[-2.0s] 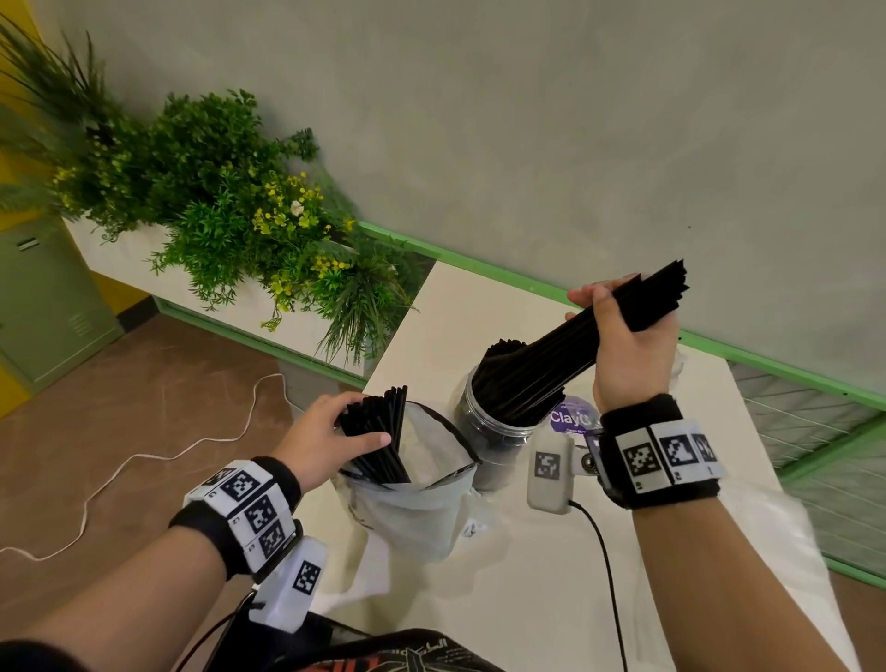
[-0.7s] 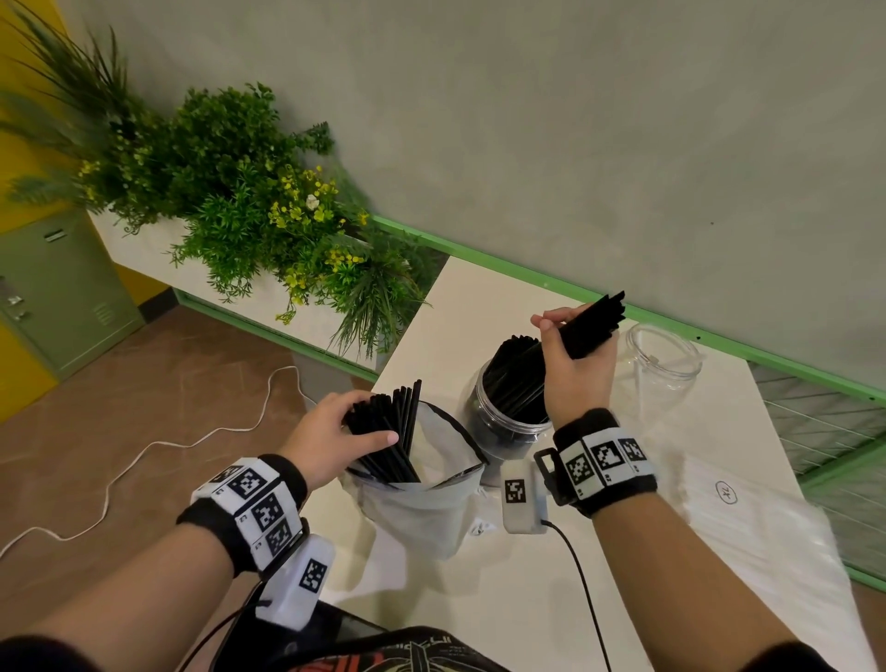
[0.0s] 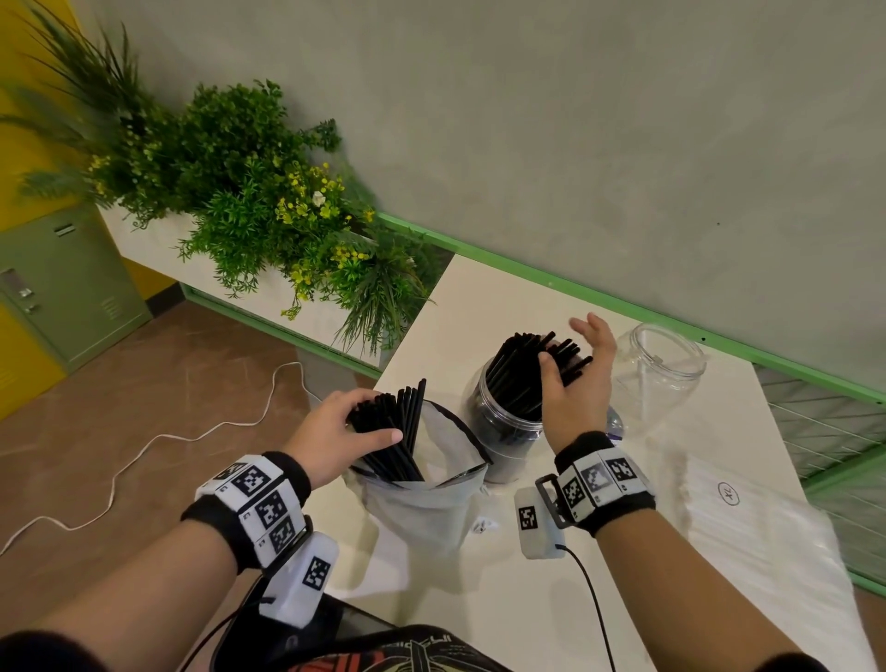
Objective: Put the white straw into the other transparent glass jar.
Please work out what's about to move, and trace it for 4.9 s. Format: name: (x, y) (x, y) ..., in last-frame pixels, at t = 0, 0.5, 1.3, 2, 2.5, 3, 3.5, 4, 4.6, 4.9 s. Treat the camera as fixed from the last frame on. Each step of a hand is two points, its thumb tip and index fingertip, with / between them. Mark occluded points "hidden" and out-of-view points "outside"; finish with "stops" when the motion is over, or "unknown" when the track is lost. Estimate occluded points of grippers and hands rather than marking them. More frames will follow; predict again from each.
bunch of black straws: (534, 377) (511, 378) hidden hidden hidden hidden hidden hidden hidden hidden
bunch of black straws: (393, 432) (395, 431) (394, 426) (392, 424) (388, 425) (391, 421) (414, 425) (449, 436) (476, 465) (504, 471)
translucent pouch with black zipper: (425, 486) (427, 486) (424, 478) (425, 475) (421, 475) (404, 479) (392, 471) (408, 468) (429, 489) (445, 506)
left hand: (399, 432)/(388, 403) (400, 431)/(389, 403) (399, 424)/(388, 398) (397, 422)/(388, 397) (397, 419)/(384, 393) (369, 376)/(389, 384) (373, 397)/(397, 396) (394, 427)/(410, 407) (409, 453)/(415, 429) (444, 525)/(454, 484)
right hand: (548, 354)/(585, 318) (530, 339)/(526, 308) (493, 346)/(485, 344) (498, 389)/(493, 334) (495, 350)/(511, 331) (383, 463)/(439, 367) (371, 451)/(424, 377) (415, 438)/(433, 417) (461, 459)/(471, 452) (470, 472)/(476, 461)

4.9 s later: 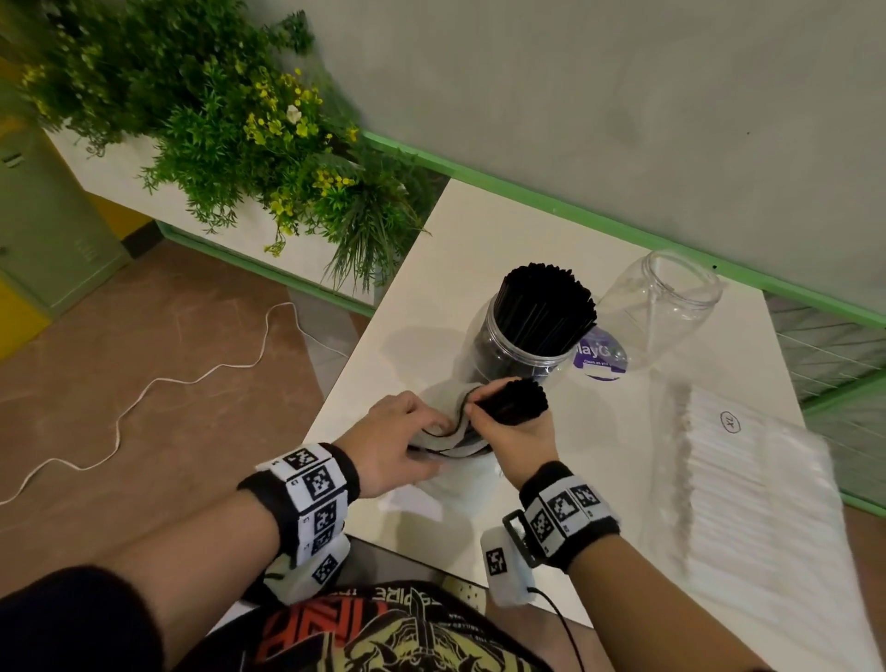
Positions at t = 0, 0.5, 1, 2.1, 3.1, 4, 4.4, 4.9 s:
bunch of black straws: (507, 409) (515, 427) (654, 322) (585, 287) (573, 307) hidden hidden hidden
translucent pouch with black zipper: (446, 446) (447, 455) (477, 434) stops
left hand: (445, 463)/(455, 422) (450, 484)/(445, 448) (457, 456)/(438, 413) (527, 311)/(535, 279) (562, 286)/(574, 270) (524, 350)/(511, 279) (525, 351)/(506, 282) (524, 343)/(509, 281)
right hand: (472, 411)/(477, 400) (484, 442)/(484, 433) (587, 339)/(600, 328) (559, 283)/(575, 254) (608, 275)/(590, 250) (546, 338)/(539, 291) (529, 315)/(541, 250) (537, 294)/(559, 229)

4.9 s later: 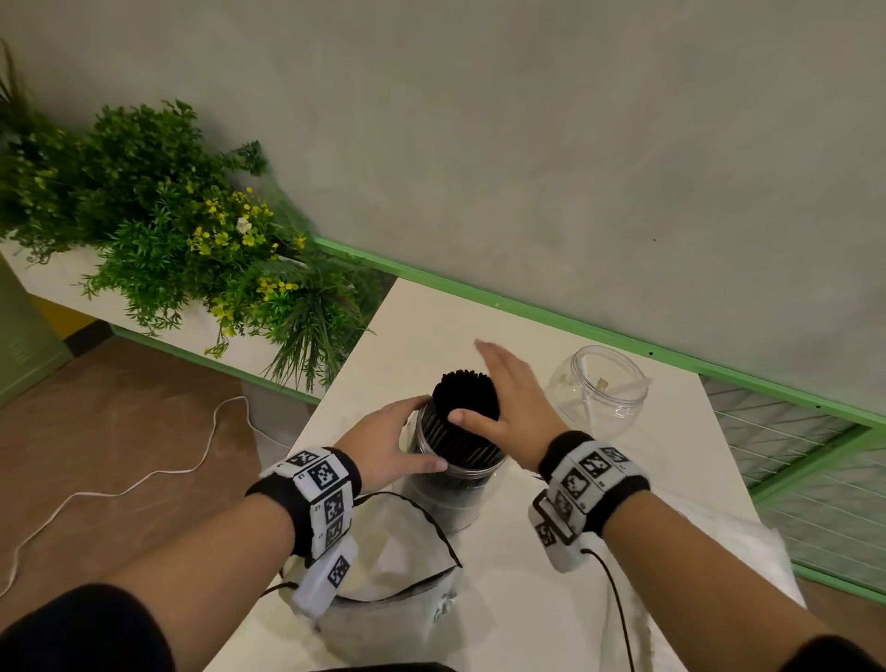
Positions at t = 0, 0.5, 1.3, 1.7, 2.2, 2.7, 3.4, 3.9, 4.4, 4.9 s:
left hand: (446, 460)/(433, 391) (477, 461)/(467, 395) (462, 430)/(438, 365) (455, 417)/(445, 371) (441, 406)/(437, 387) (451, 405)/(426, 385) (438, 376)/(428, 386) (356, 412)/(362, 404) unknown
right hand: (450, 413)/(476, 341) (476, 466)/(483, 380) (456, 454)/(510, 378) (455, 433)/(496, 364) (465, 431)/(495, 369) (477, 423)/(489, 376) (439, 430)/(455, 367) (422, 434)/(423, 373) unknown

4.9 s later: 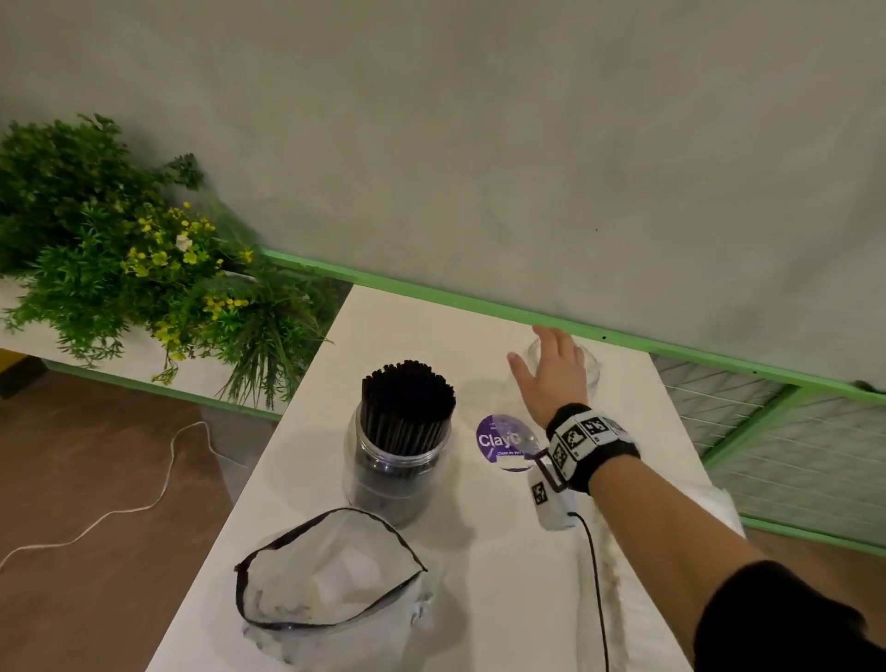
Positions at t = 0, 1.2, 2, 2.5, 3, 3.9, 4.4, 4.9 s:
round transparent jar: hidden hidden (514, 500) (514, 500) (518, 492) (526, 476) stops

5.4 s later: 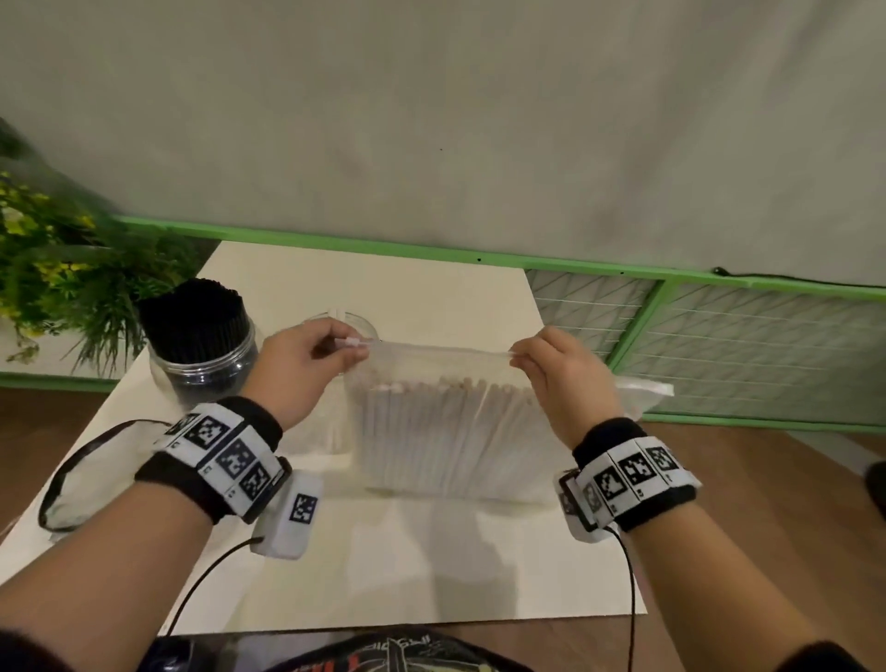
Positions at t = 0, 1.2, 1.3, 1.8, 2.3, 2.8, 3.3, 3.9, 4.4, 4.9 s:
clear plastic bag of white straws: (464, 423) (406, 398) (403, 403) (417, 403) (434, 409) (445, 374) (417, 331) (415, 361) (420, 384) (424, 379)
left hand: (364, 351)/(363, 348) (280, 327)/(289, 334) (269, 325)/(279, 331) (264, 320)/(271, 325) (421, 351)/(408, 272) (425, 358)/(413, 343) (356, 353)/(330, 327) (348, 361)/(345, 352) (337, 362)/(347, 347) (300, 327)/(319, 313)
right hand: (516, 358)/(517, 357) (376, 328)/(363, 328) (440, 328)/(424, 325) (579, 344)/(567, 340) (594, 345)/(577, 340) (571, 383)/(617, 368) (493, 337)/(501, 322) (506, 339)/(511, 326) (531, 328)/(510, 329) (558, 315)/(532, 300)

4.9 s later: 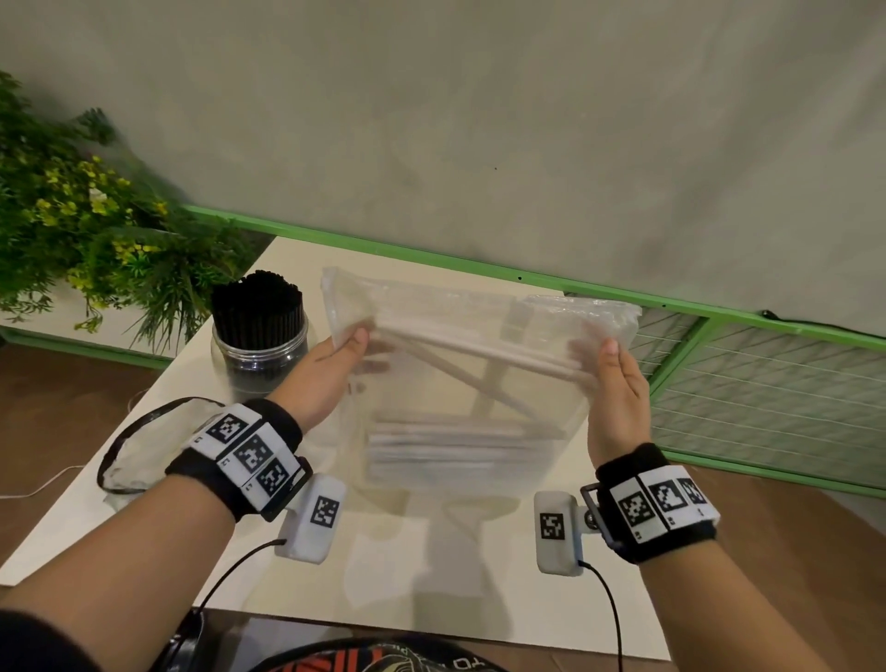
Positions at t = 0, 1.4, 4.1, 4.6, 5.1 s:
clear plastic bag of white straws: (473, 391) (478, 387) (208, 412) (166, 405) (216, 414)
left hand: (362, 327)/(380, 316) (357, 311)/(363, 309) (166, 432)/(163, 388) (73, 398)/(69, 389) (185, 408)/(207, 334)

